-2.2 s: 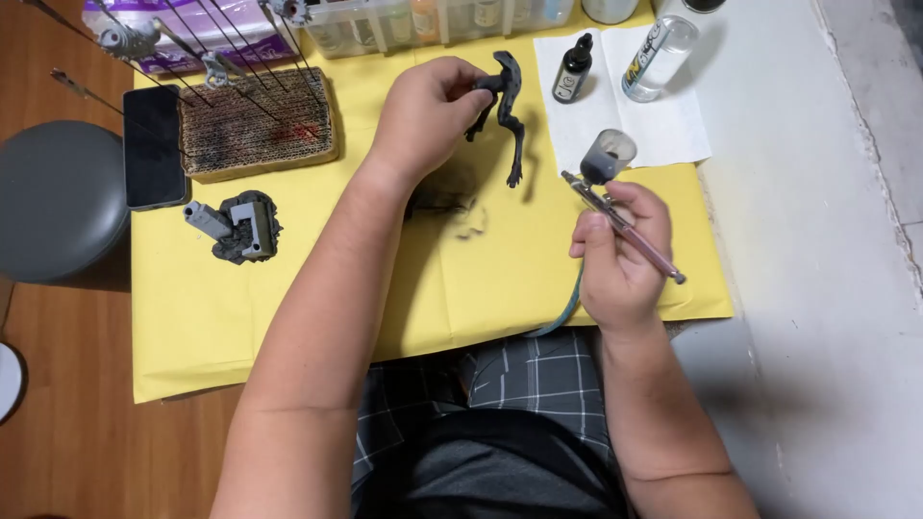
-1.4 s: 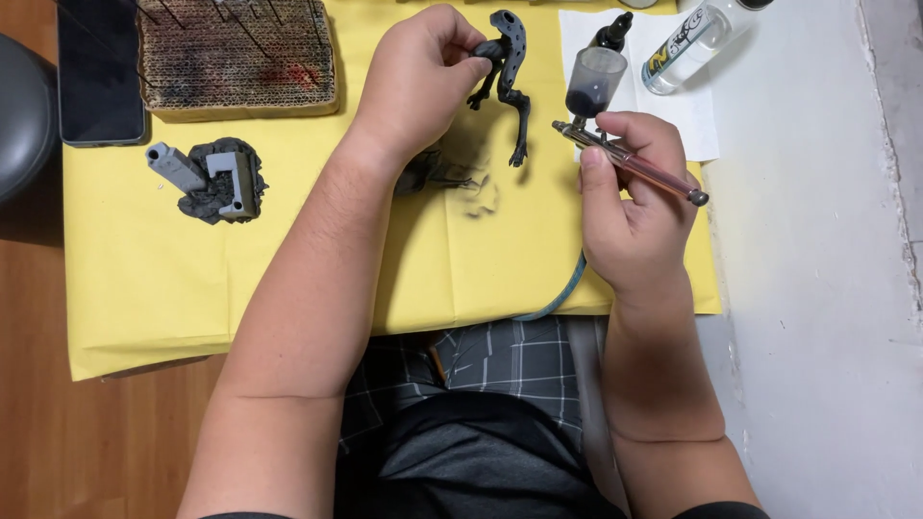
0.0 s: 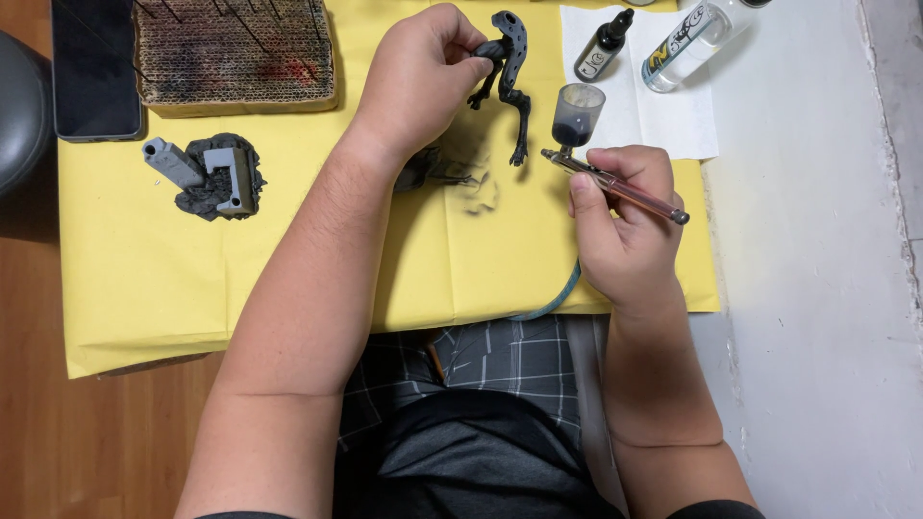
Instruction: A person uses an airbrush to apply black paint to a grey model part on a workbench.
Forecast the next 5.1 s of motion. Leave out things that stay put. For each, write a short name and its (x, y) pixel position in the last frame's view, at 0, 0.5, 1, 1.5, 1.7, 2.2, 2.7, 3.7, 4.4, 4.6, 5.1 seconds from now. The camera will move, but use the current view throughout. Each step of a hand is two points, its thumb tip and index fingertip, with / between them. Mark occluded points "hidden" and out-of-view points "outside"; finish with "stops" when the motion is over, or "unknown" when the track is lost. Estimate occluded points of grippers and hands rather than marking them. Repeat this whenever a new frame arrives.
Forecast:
airbrush with paint cup: (609, 182) (603, 186) (611, 196) (615, 200) (621, 194) (622, 187) (599, 182) (616, 191) (604, 221) (609, 218) (602, 222)
black creature legs model part: (509, 69) (505, 72) (503, 73) (503, 74) (504, 76) (505, 79) (508, 86) (513, 76) (496, 60) (487, 53) (483, 46)
left hand: (479, 65)/(479, 60) (483, 67)/(478, 58) (486, 67)/(482, 51) (486, 69)/(482, 56) (488, 72)/(480, 57) (487, 75)/(481, 62) (487, 79)/(483, 69) (485, 71)/(478, 66) (457, 68)/(451, 66) (448, 71)/(445, 68) (468, 29)/outside
right hand: (585, 177)/(598, 163) (579, 183)/(593, 169) (587, 189)/(601, 172) (592, 195)/(609, 180) (596, 189)/(618, 175) (599, 182)/(619, 171) (574, 173)/(592, 160) (593, 186)/(610, 169) (585, 216)/(603, 192) (593, 216)/(608, 196) (586, 215)/(597, 197)

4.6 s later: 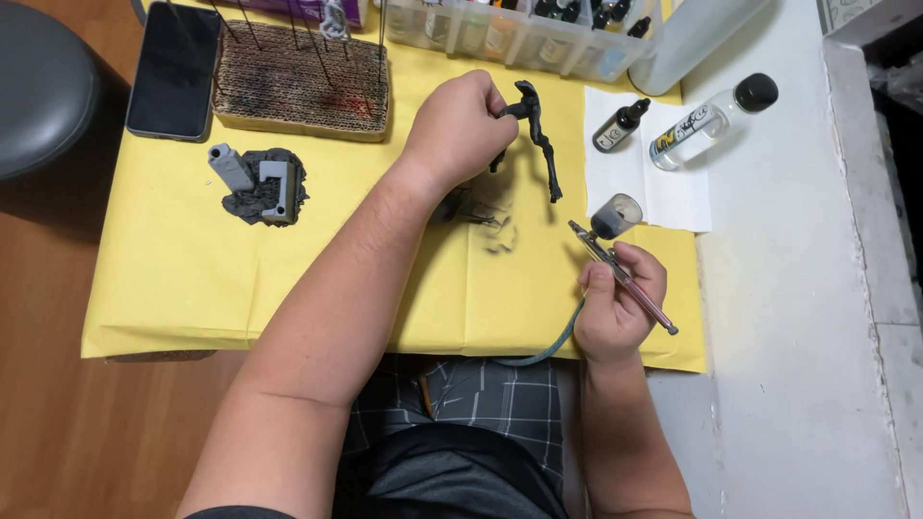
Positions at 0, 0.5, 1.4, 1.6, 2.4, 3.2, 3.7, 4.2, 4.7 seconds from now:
airbrush with paint cup: (619, 271) (612, 274) (612, 270) (614, 270) (613, 268) (610, 265) (609, 263) (582, 256) (568, 269)
grey and black ragged cloak model part: (457, 208) (457, 208) (457, 208) (457, 208) (457, 208) (454, 203) (461, 193) (486, 188) (483, 189)
left hand: (495, 126)/(493, 123) (521, 96)/(531, 73) (513, 89)/(514, 82) (522, 89)/(530, 89) (419, 190)/(415, 156) (444, 229)/(420, 183) (443, 209)/(437, 201) (468, 197)/(464, 202) (465, 195)/(463, 200)
right hand: (605, 267)/(619, 251) (598, 266)/(610, 251) (602, 258)/(614, 243) (603, 259)/(614, 243) (600, 258)/(611, 240) (600, 260)/(606, 241) (598, 257)/(605, 239) (572, 246)/(577, 230) (555, 258)/(564, 248)

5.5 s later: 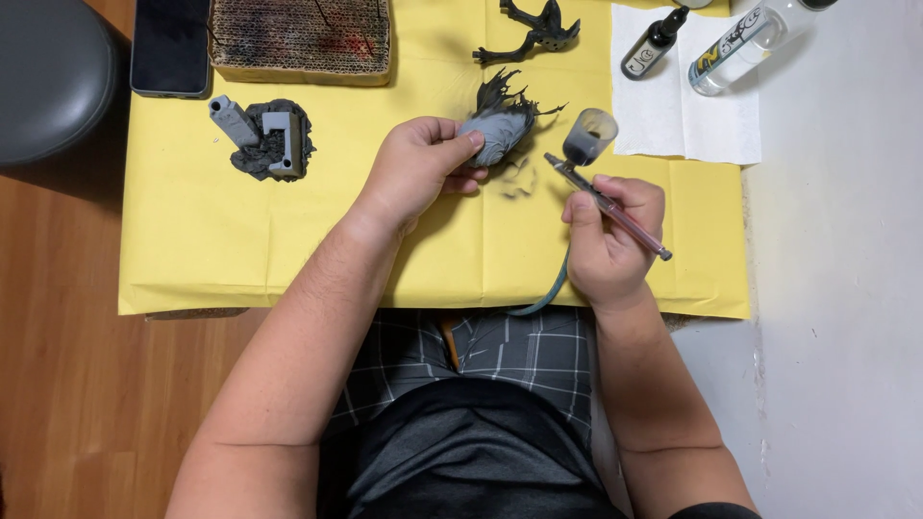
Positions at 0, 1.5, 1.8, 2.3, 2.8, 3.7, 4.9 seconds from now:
left hand: (482, 137)/(478, 141) (489, 146)/(476, 142) (488, 148)/(476, 139) (488, 152)/(476, 139) (490, 157)/(479, 136) (486, 144)/(479, 140) (486, 145)/(480, 141)

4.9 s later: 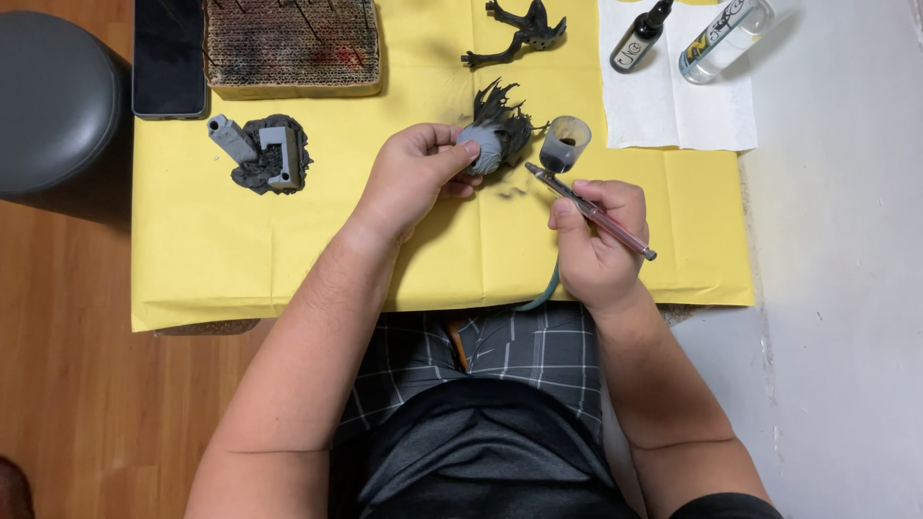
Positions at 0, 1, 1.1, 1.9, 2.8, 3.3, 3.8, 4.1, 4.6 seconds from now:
airbrush with paint cup: (586, 206) (585, 209) (581, 214) (634, 195) (637, 200) (606, 194) (601, 193) (605, 193) (638, 191)
grey and black ragged cloak model part: (490, 138) (488, 134) (488, 133) (491, 132) (496, 134) (497, 133) (497, 131) (498, 133) (492, 178)
left hand: (479, 147)/(473, 144) (461, 137)/(465, 144) (461, 135)/(465, 143) (463, 147)/(468, 134) (480, 166)/(477, 136) (487, 168)/(479, 137) (489, 166)/(480, 135) (489, 168)/(478, 141) (497, 234)/(484, 240)
right hand: (570, 198)/(580, 190) (569, 198)/(582, 187) (564, 203)/(578, 192) (617, 185)/(631, 166) (622, 189)/(638, 167) (589, 183)/(599, 170) (584, 185)/(596, 174) (588, 183)/(601, 170) (622, 179)/(641, 163)

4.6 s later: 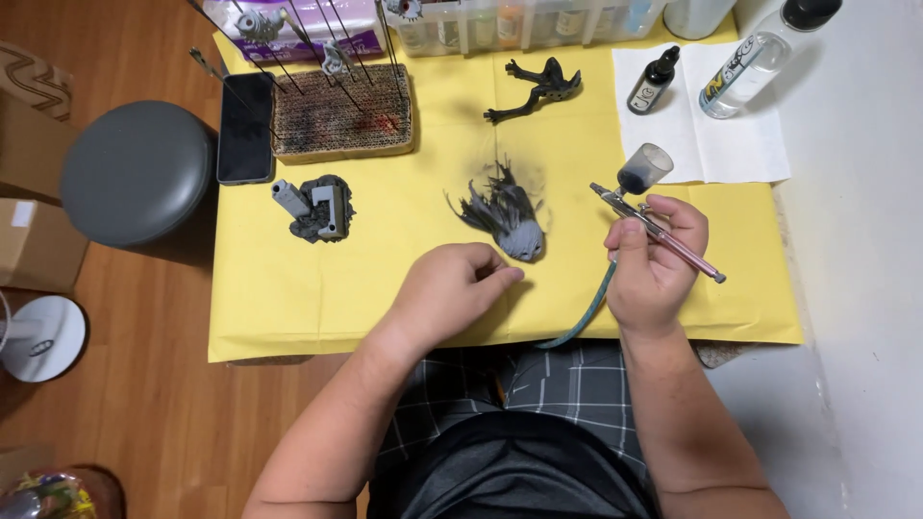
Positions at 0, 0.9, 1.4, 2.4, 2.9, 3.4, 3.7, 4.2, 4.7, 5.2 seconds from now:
airbrush with paint cup: (650, 228) (641, 230) (562, 222) (562, 231) (572, 231) (567, 227) (563, 239) (564, 241) (579, 234) (585, 258)
grey and black ragged cloak model part: (506, 221) (508, 222) (507, 221) (505, 222) (508, 224) (492, 186) stops
left hand: (512, 272)/(503, 278) (474, 215)/(475, 193) (480, 216)/(478, 192) (476, 216)/(477, 193) (468, 220)/(473, 196) (461, 197)/(456, 174) stops
right hand: (634, 217)/(650, 200) (624, 222)/(637, 200) (546, 215)/(542, 197) (541, 219)/(543, 203) (557, 221)/(551, 199) (544, 227)/(553, 202) (545, 238)/(555, 220) (544, 240)/(556, 225) (557, 230)/(564, 207) (564, 254)/(576, 240)

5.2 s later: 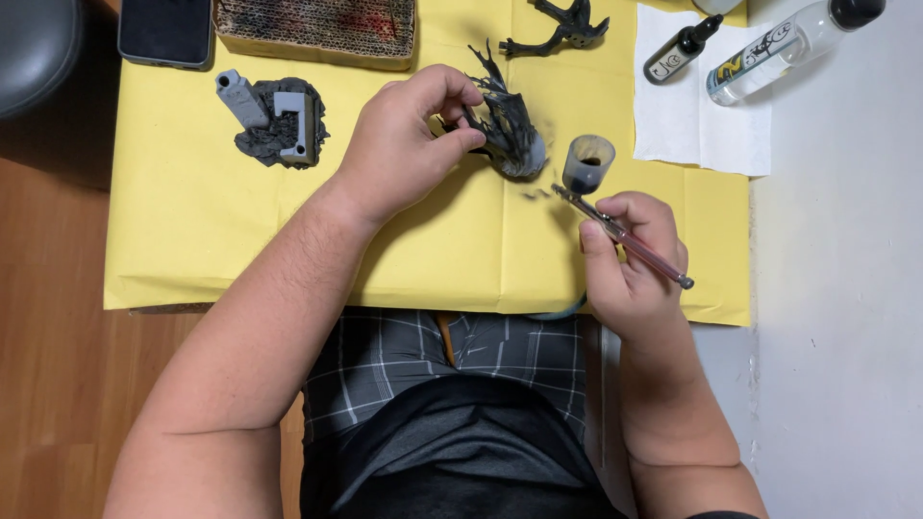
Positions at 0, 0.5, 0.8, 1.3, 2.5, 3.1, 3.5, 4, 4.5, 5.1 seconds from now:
airbrush with paint cup: (616, 231) (623, 213) (623, 220) (616, 208) (613, 231) (616, 228) (615, 224) (626, 216) (616, 231) (630, 233)
left hand: (476, 135)/(475, 107) (474, 137)/(475, 106) (474, 136)/(475, 105) (474, 137)/(473, 109) (468, 143)/(474, 108) (471, 145)/(473, 115) (471, 144)/(471, 118) stops
right hand: (593, 224)/(608, 209) (599, 205)/(619, 193) (599, 214)/(616, 184) (594, 202)/(609, 188) (590, 225)/(604, 207) (596, 223)/(611, 206) (593, 221)/(609, 204) (605, 210)/(620, 195) (595, 225)/(610, 210) (610, 227)/(626, 200)

